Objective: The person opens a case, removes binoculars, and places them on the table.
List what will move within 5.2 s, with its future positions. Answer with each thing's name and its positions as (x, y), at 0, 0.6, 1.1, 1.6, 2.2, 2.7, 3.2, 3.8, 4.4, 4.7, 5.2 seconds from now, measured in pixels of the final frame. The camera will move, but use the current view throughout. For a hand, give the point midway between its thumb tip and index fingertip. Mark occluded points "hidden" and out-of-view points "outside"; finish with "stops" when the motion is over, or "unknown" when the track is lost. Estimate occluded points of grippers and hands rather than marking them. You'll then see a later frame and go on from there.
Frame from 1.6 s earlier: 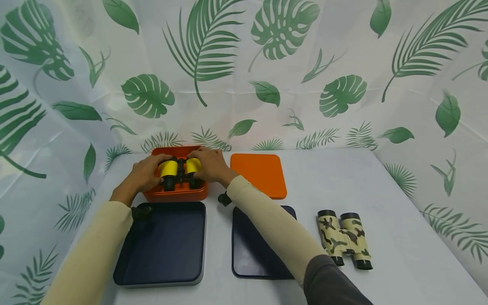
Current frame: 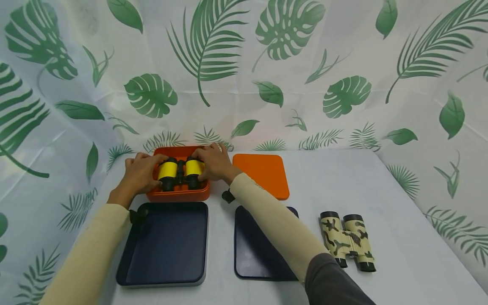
yellow and black binoculars: (181, 173) (179, 169) (189, 161) (212, 163) (238, 166) (259, 171) (275, 173) (292, 177) (303, 176) (309, 176) (316, 176)
left hand: (175, 171) (172, 165) (181, 159) (203, 160) (230, 164) (253, 167) (269, 169) (286, 172) (298, 171) (304, 171) (310, 171)
right hand: (203, 168) (202, 161) (213, 155) (234, 158) (262, 163) (284, 167) (300, 169) (317, 173) (328, 174) (333, 174) (339, 175)

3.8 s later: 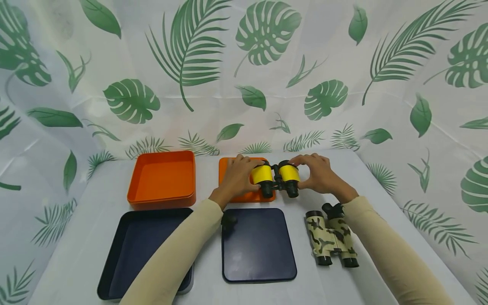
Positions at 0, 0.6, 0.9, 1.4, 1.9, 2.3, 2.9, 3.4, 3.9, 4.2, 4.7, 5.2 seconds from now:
yellow and black binoculars: (277, 178) (288, 177) (293, 177) (300, 177) (305, 178) stops
left hand: (271, 174) (283, 173) (288, 173) (295, 172) (300, 173) (302, 173) (298, 172) (273, 162) (250, 163) (241, 166) (236, 172) (237, 173)
right hand: (301, 173) (312, 174) (317, 174) (322, 175) (328, 176) (331, 177) (327, 172) (304, 164) (276, 165) (268, 167) (266, 173) (269, 177)

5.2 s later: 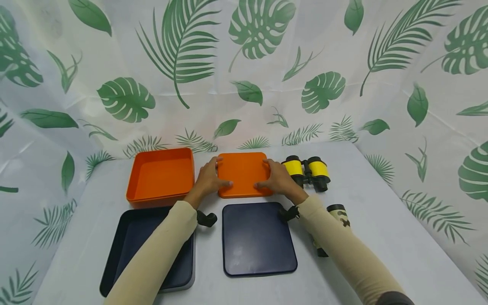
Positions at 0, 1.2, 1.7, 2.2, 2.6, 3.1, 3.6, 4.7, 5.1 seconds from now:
orange square lid: (245, 175) (243, 164) (234, 157) (212, 155) (189, 158) (166, 167) (159, 170) stops
left hand: (236, 170) (235, 161) (226, 156) (203, 154) (180, 156) (160, 161) (151, 165) (152, 168) (153, 168)
right hand: (267, 172) (266, 165) (258, 159) (237, 156) (216, 160) (195, 167) (185, 170) stops

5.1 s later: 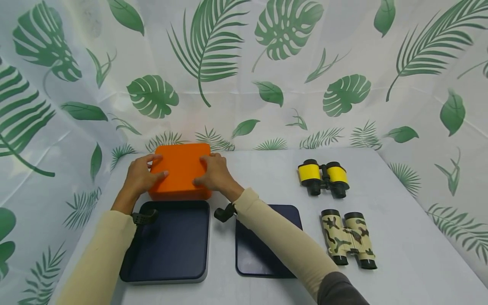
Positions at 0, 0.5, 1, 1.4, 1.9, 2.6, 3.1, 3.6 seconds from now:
orange square lid: (181, 168) (184, 162) (214, 158) (234, 159) (250, 162) (257, 168) (258, 172) (258, 174)
left hand: (173, 163) (178, 156) (206, 154) (226, 156) (242, 159) (250, 167) (252, 171) (252, 173)
right hand: (205, 169) (212, 163) (239, 161) (259, 163) (274, 163) (281, 169) (282, 173) (282, 175)

